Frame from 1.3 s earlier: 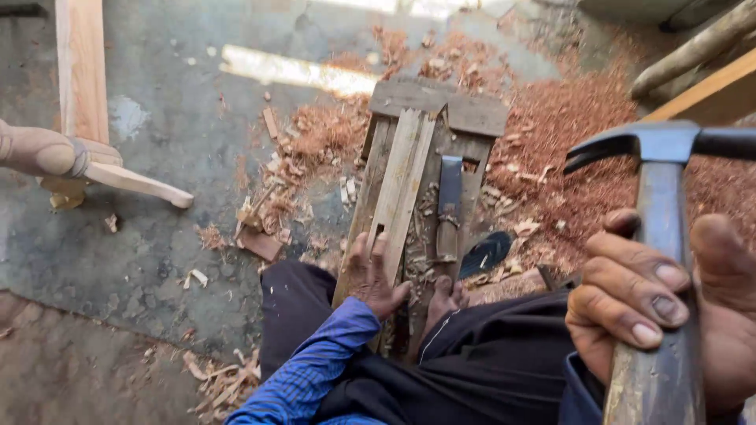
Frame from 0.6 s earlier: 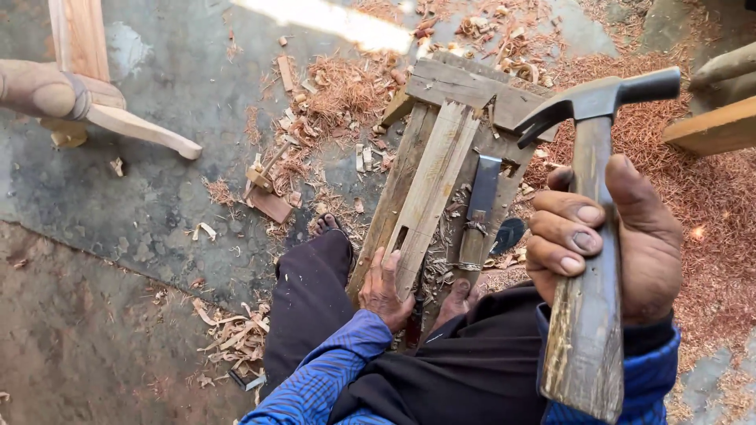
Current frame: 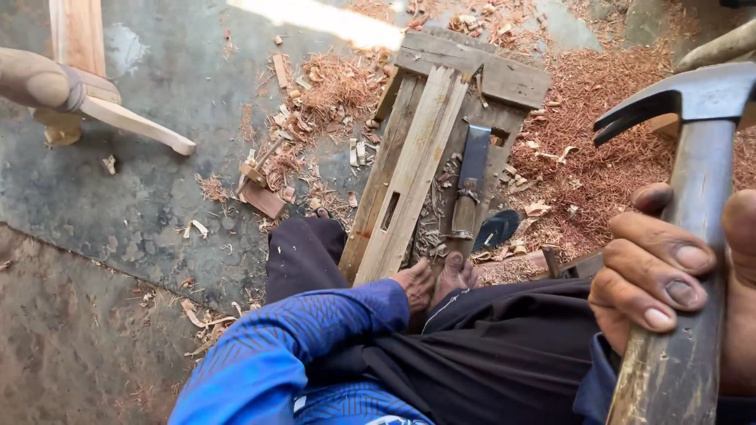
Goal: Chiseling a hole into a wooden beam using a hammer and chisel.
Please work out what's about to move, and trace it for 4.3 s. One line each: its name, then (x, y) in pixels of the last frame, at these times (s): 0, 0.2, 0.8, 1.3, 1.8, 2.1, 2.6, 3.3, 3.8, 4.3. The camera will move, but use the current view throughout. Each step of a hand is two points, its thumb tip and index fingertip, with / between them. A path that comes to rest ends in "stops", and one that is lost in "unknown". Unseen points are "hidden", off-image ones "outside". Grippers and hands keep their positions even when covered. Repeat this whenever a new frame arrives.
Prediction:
claw hammer with wooden handle: (691, 230) (714, 287) (610, 164) (560, 105) (500, 123) (492, 144) (470, 193) (492, 146) (501, 92) (455, 163)
chisel with orange-brown handle: hidden hidden (398, 135) (416, 140) (417, 150) (416, 152) (410, 168) (401, 125) (406, 137) (410, 146)
left hand: (423, 300)/(426, 284) (423, 296)/(425, 288) (430, 140)/(415, 140) (442, 146)/(432, 139) (437, 155)/(431, 148) (435, 161)/(427, 151) (429, 173)/(420, 171) (427, 125)/(422, 126) (428, 138)/(422, 135) (425, 151)/(419, 145)
right hand: (751, 202)/(667, 216) (751, 275)/(682, 269) unknown

